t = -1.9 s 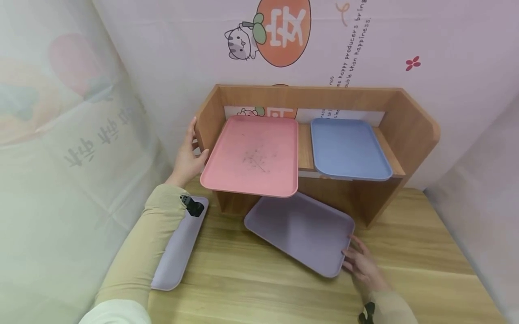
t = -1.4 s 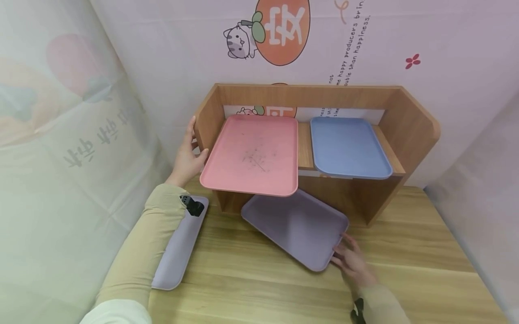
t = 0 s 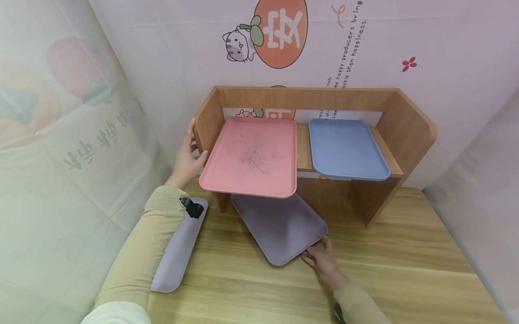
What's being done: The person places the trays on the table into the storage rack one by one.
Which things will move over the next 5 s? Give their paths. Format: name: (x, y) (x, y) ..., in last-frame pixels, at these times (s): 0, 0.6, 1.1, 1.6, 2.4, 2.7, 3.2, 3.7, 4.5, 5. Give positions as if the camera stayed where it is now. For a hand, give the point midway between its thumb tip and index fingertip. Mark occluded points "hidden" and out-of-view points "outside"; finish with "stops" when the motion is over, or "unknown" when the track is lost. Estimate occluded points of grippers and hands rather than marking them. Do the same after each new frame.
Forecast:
small dark purple tray: (278, 219) (278, 219) (274, 221) (269, 222) (261, 220) (257, 218) (255, 214) stops
right hand: (319, 243) (328, 234) (323, 241) (319, 246) (310, 246) (302, 246) (301, 242) (299, 238) (308, 238) (351, 223)

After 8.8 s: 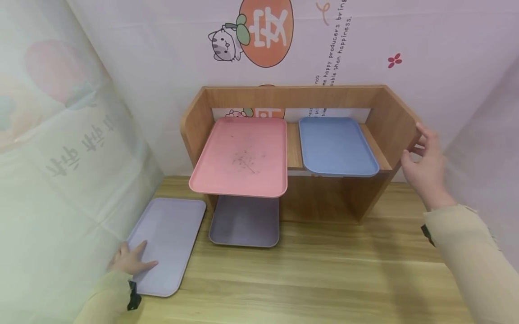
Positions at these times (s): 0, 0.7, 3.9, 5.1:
large light purple tray: (165, 244) (171, 245) (202, 255) (319, 244)
left hand: (155, 252) (160, 249) (173, 240) (290, 231)

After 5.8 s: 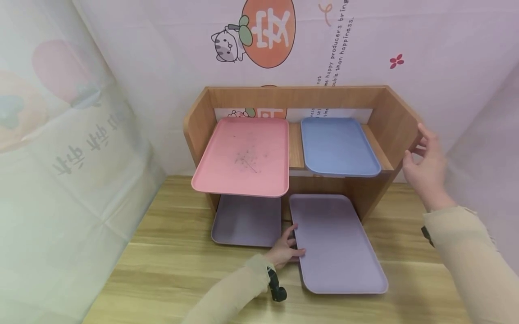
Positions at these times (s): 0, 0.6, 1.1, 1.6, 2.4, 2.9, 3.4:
large light purple tray: (333, 241) (333, 245) (333, 245) (334, 245) (333, 243) (329, 230) (327, 221)
left hand: (307, 239) (306, 247) (304, 251) (319, 276) (330, 292) (324, 276) (321, 259)

